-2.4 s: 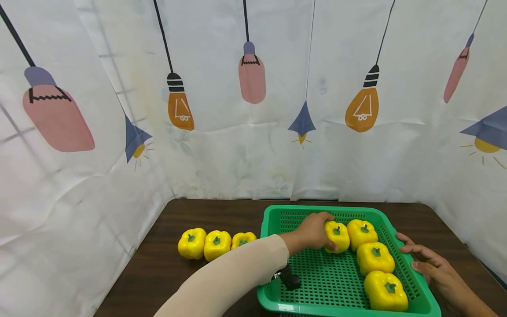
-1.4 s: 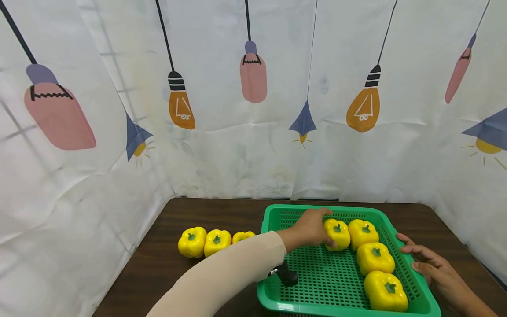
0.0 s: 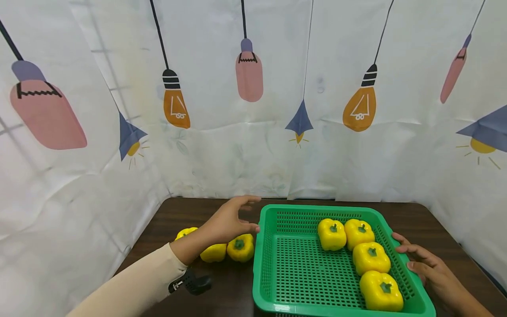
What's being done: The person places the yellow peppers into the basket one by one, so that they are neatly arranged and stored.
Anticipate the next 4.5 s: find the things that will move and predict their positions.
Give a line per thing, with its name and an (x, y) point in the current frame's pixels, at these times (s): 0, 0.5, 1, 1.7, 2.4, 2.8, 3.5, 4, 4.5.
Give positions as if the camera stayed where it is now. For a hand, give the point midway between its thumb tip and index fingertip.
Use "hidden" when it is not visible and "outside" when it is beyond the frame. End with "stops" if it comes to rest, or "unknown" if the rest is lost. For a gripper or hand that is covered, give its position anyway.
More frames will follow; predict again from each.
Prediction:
yellow bell pepper: (186, 234) (186, 234) (186, 234) (186, 234) (186, 234) (186, 241) (184, 238) (180, 228) (189, 221)
left hand: (253, 215) (230, 215) (206, 216) (179, 223) (173, 239) (174, 241) (171, 239) (166, 228) (175, 221)

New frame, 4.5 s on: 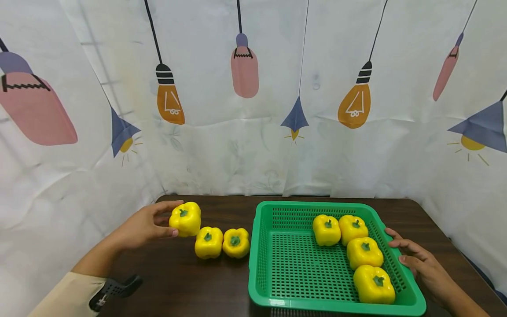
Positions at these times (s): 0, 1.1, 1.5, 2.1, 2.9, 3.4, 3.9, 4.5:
yellow bell pepper: (185, 219) (219, 213) (237, 212) (259, 218) (281, 223) (296, 221) (307, 224) (323, 231)
left hand: (170, 219) (206, 211) (224, 211) (248, 217) (271, 222) (284, 221) (297, 224) (314, 232)

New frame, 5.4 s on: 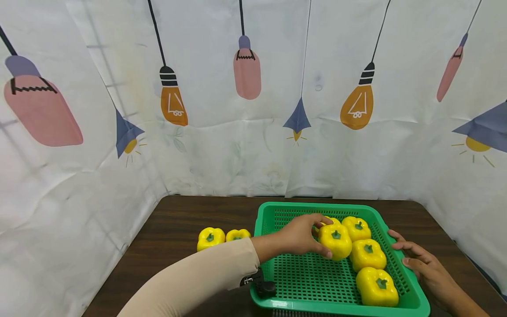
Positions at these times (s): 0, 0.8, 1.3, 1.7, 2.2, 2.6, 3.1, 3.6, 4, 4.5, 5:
yellow bell pepper: (335, 241) (338, 245) (338, 248) (337, 252) (337, 255) stops
left hand: (327, 243) (329, 247) (331, 250) (328, 254) (329, 257) (329, 259) (328, 253) (318, 237) (302, 229) (278, 220) (247, 215)

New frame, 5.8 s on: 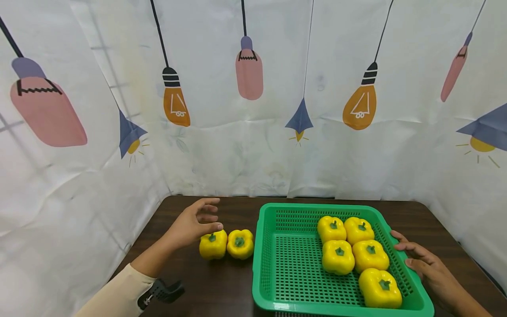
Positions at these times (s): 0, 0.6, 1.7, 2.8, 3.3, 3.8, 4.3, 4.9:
yellow bell pepper: (213, 245) (213, 245) (214, 244) (217, 232) (228, 231) (242, 234) (259, 238) (278, 250)
left hand: (212, 214) (195, 223) (200, 242) (199, 229) (210, 228) (226, 229) (244, 234) (266, 246)

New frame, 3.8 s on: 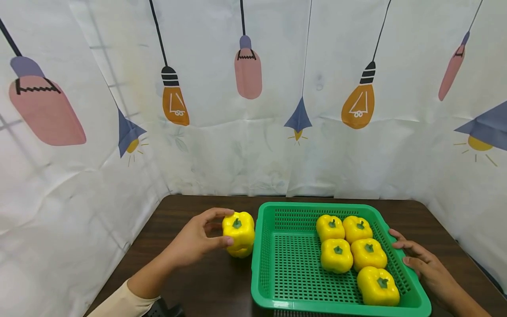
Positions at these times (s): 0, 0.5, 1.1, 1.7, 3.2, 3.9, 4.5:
yellow bell pepper: (238, 230) (255, 234) (276, 245) (296, 258) (333, 277) (341, 283) (344, 285)
left hand: (225, 228) (243, 233) (265, 245) (286, 260) (327, 280) (335, 285) (336, 286)

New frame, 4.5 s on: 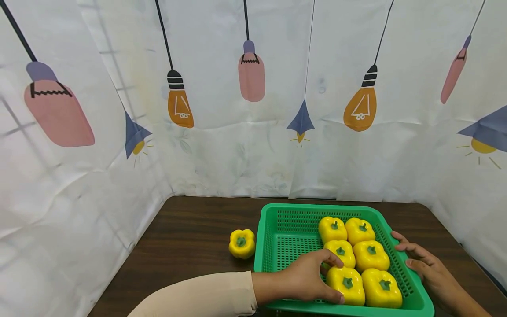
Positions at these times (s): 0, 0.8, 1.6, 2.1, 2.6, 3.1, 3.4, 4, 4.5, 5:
left hand: (337, 287) (337, 289) (335, 287) (323, 268) (288, 241) (252, 223) (236, 218) (229, 237) (232, 244) (231, 242)

